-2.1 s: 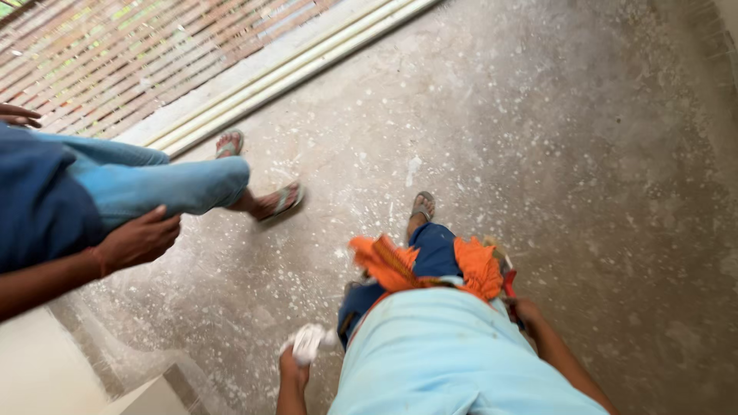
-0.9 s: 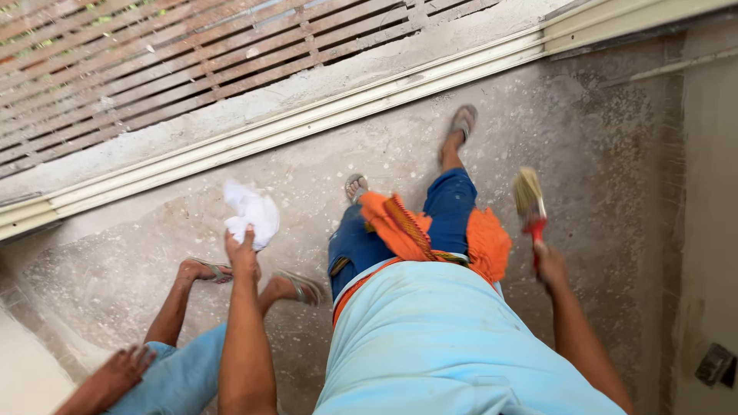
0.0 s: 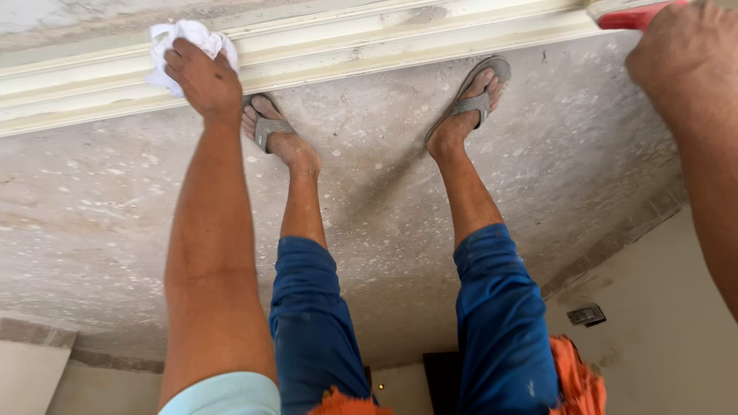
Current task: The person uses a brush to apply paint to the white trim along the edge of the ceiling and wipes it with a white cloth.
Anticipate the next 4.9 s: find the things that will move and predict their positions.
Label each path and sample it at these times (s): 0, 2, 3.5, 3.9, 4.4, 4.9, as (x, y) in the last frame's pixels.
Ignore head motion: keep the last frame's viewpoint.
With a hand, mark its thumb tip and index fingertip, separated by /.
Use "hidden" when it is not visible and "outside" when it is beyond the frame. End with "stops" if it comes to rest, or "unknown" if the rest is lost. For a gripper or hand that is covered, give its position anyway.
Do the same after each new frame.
red-handled paintbrush: (611, 18) (553, 12) (507, 65) (436, 53) (495, 90) (426, 56)
white cloth: (191, 48) hidden (301, 46) (322, 47) (250, 69) (303, 45)
right hand: (665, 48)/(677, 46) (600, 31)/(596, 27) (548, 88)/(562, 74) (481, 74)/(477, 62) (534, 116)/(539, 95) (472, 68)/(472, 62)

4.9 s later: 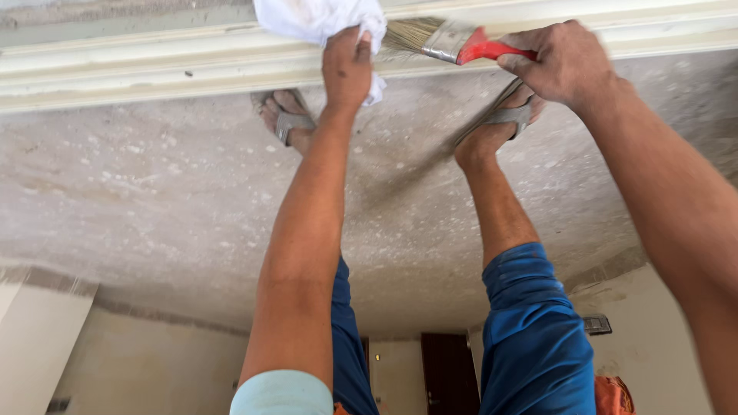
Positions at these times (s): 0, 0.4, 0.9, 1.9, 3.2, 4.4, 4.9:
red-handled paintbrush: (454, 43) (518, 50) (477, 41) (494, 47) (513, 64) (389, 84) (201, 119)
white cloth: (323, 21) (287, 54) (305, 13) (281, 4) (473, 212) (450, 210) (454, 254)
left hand: (365, 35)/(361, 27) (267, 67)/(277, 53) (347, 42)/(345, 22) (319, 49)/(312, 32) (492, 233)/(483, 223) (467, 227)/(472, 216) (496, 184)/(497, 148)
right hand: (502, 61)/(503, 53) (561, 81)/(547, 76) (518, 74)/(537, 72) (528, 86)/(539, 71) (531, 122)/(532, 83) (429, 127)/(425, 99) (276, 149)/(225, 114)

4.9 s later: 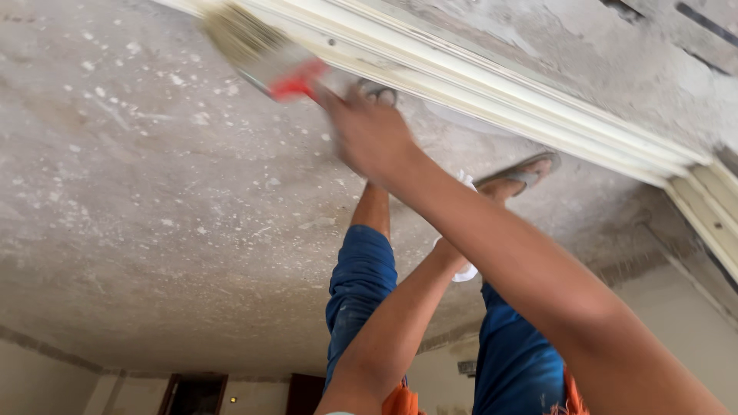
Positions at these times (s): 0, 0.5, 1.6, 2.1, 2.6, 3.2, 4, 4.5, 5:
red-handled paintbrush: (285, 71) (431, 60) (516, 91) (435, 52) (463, 74) (446, 90) (312, 41) (329, 20) (462, 97)
white cloth: (464, 259) (489, 207) hidden (364, 19) (335, 95) (465, 205) (477, 201) stops
left hand: (515, 205)/(515, 180) (507, 234)/(504, 221) unknown
right hand: (350, 128)/(315, 76) (470, 107)/(462, 69) (530, 137)/(535, 111) (475, 81)/(471, 59) (494, 131)/(489, 119) (473, 128)/(475, 103) (363, 79)/(360, 54) (348, 33)/(346, 18) (499, 150)/(503, 112)

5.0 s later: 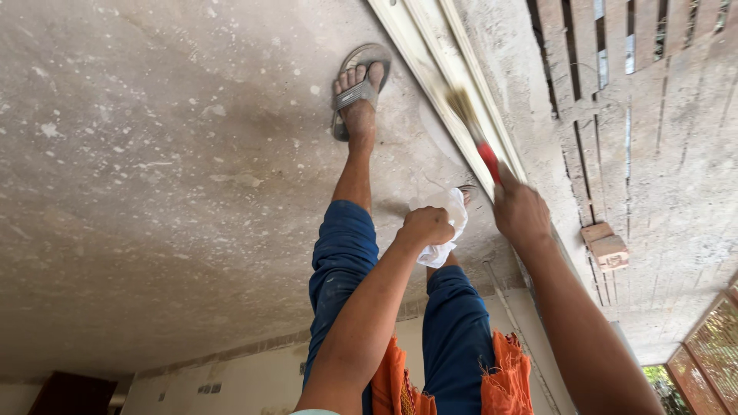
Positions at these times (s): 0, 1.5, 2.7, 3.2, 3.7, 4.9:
red-handled paintbrush: (480, 139) (492, 181) (496, 154) (454, 0) (486, 98) (481, 156)
white cloth: (446, 227) (439, 220) (439, 220) (429, 218) (394, 190) (416, 200)
left hand: (443, 229)/(441, 224) (449, 228)/(452, 223) (449, 223)/(449, 218) (431, 222)/(430, 219) (406, 223)/(404, 222) (436, 217)/(437, 210)
right hand: (498, 188)/(504, 162) (503, 208)/(501, 196) (493, 211)/(501, 202) (449, 31)/(456, 35) (492, 125)/(498, 142) (486, 185)/(489, 171)

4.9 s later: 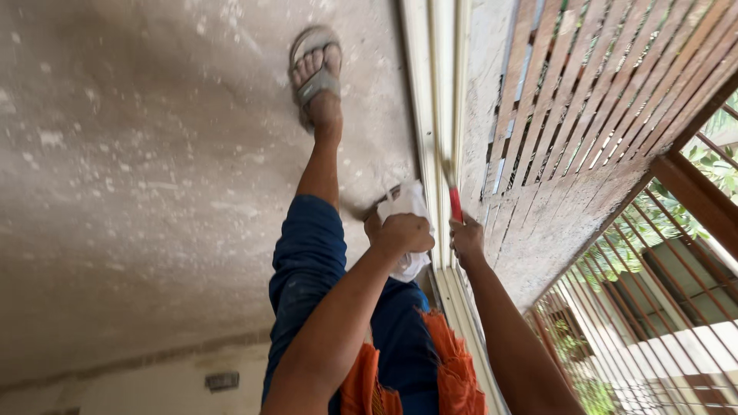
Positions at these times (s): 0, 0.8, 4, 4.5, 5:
red-handled paintbrush: (451, 187) (456, 214) (455, 147) outside (456, 35)
white cloth: (406, 225) (414, 221) (413, 218) (413, 216) (414, 210)
right hand: (455, 212)/(456, 199) (457, 233)/(459, 226) (451, 177)/(449, 160) (477, 75)/(478, 56) (444, 86)/(439, 85)

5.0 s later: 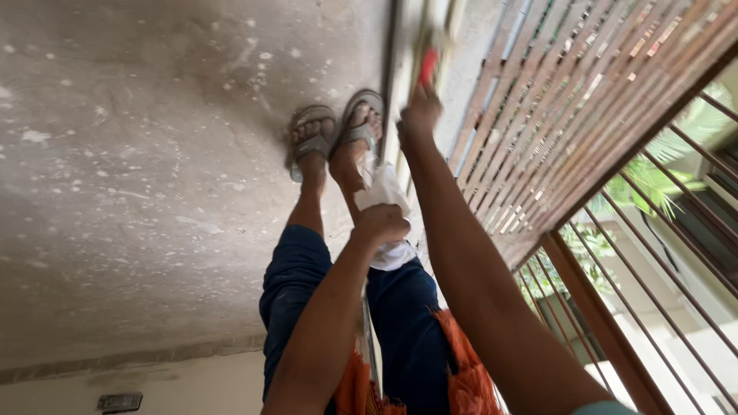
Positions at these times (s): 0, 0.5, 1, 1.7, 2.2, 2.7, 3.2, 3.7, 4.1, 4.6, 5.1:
red-handled paintbrush: (430, 55) (423, 95) (416, 137) (424, 66) (407, 131) (396, 174) outside (398, 82) (384, 175) (374, 121) (319, 32)
white cloth: (385, 217) (385, 224) (379, 222) (380, 230) (379, 233) (336, 204) (350, 204) (352, 213) (300, 206) (303, 208) (279, 208)
left hand: (399, 234)/(398, 231) (401, 233)/(397, 227) (398, 238)/(392, 236) (396, 242)/(393, 240) (394, 240)/(389, 244) (352, 227)/(345, 228) (367, 222)/(360, 223) (374, 230)/(367, 226) (323, 217)/(316, 212) (330, 221)/(316, 214) (296, 207)/(282, 208)
right hand: (417, 101)/(412, 100) (419, 128)/(425, 120) (415, 170)/(415, 159) (424, 113)/(426, 104) (417, 11)/(404, 25) (409, 200)/(406, 198) (462, 32)/(449, 63) (396, 120)/(399, 112) (379, 202)/(384, 194) (369, 174)/(380, 149) (322, 116)/(325, 107)

